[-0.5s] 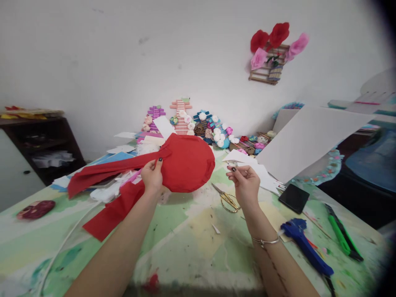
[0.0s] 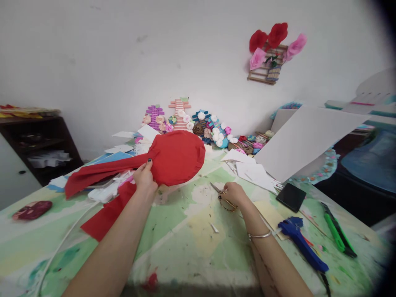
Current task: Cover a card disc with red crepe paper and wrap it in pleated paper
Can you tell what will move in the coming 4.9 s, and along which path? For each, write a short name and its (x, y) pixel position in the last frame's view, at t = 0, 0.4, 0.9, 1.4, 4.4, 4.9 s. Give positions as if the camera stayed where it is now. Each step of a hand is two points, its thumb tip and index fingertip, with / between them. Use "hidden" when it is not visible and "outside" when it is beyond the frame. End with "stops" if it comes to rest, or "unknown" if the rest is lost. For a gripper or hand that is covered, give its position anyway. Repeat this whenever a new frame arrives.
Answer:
gold-handled scissors: (224, 198) (228, 201) (245, 181) (250, 194) hidden hidden
large red crepe paper sheet: (103, 172) (103, 172) (103, 172) (103, 172) hidden (142, 160)
right hand: (223, 195)/(224, 190) (225, 197)/(226, 197) (249, 187)/(248, 184) (244, 216)/(237, 215) unknown

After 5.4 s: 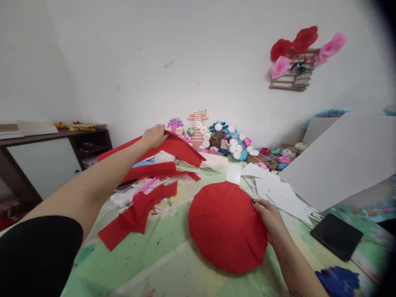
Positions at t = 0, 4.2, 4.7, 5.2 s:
red paper-covered disc with white handle: (228, 226) (236, 229) (242, 212) (235, 243)
large red crepe paper sheet: (162, 144) hidden hidden (203, 242)
right hand: (250, 202)/(250, 202) (259, 207)/(260, 208) (266, 203)/(269, 205) (258, 217)/(261, 220)

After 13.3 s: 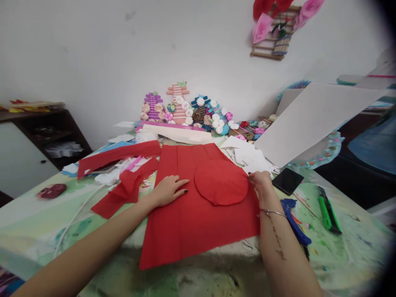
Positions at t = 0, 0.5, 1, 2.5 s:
left hand: (186, 189)/(188, 181) (184, 187)/(189, 181) (184, 187)/(189, 181) (184, 178)/(189, 171)

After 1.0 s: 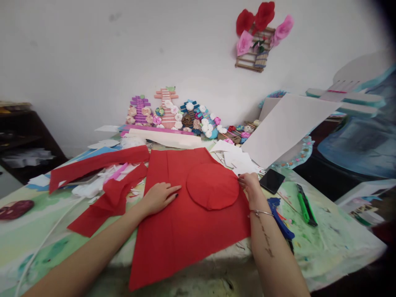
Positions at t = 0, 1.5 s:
left hand: (176, 194)/(180, 187) (176, 184)/(180, 176)

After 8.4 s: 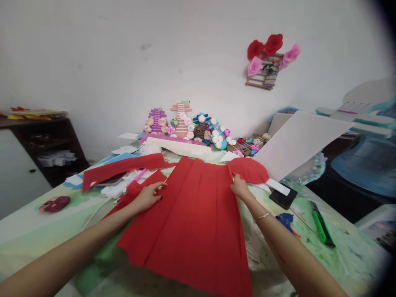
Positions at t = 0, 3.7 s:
large red crepe paper sheet: (197, 216) (207, 200)
left hand: (161, 196)/(166, 185) (139, 203)/(140, 188)

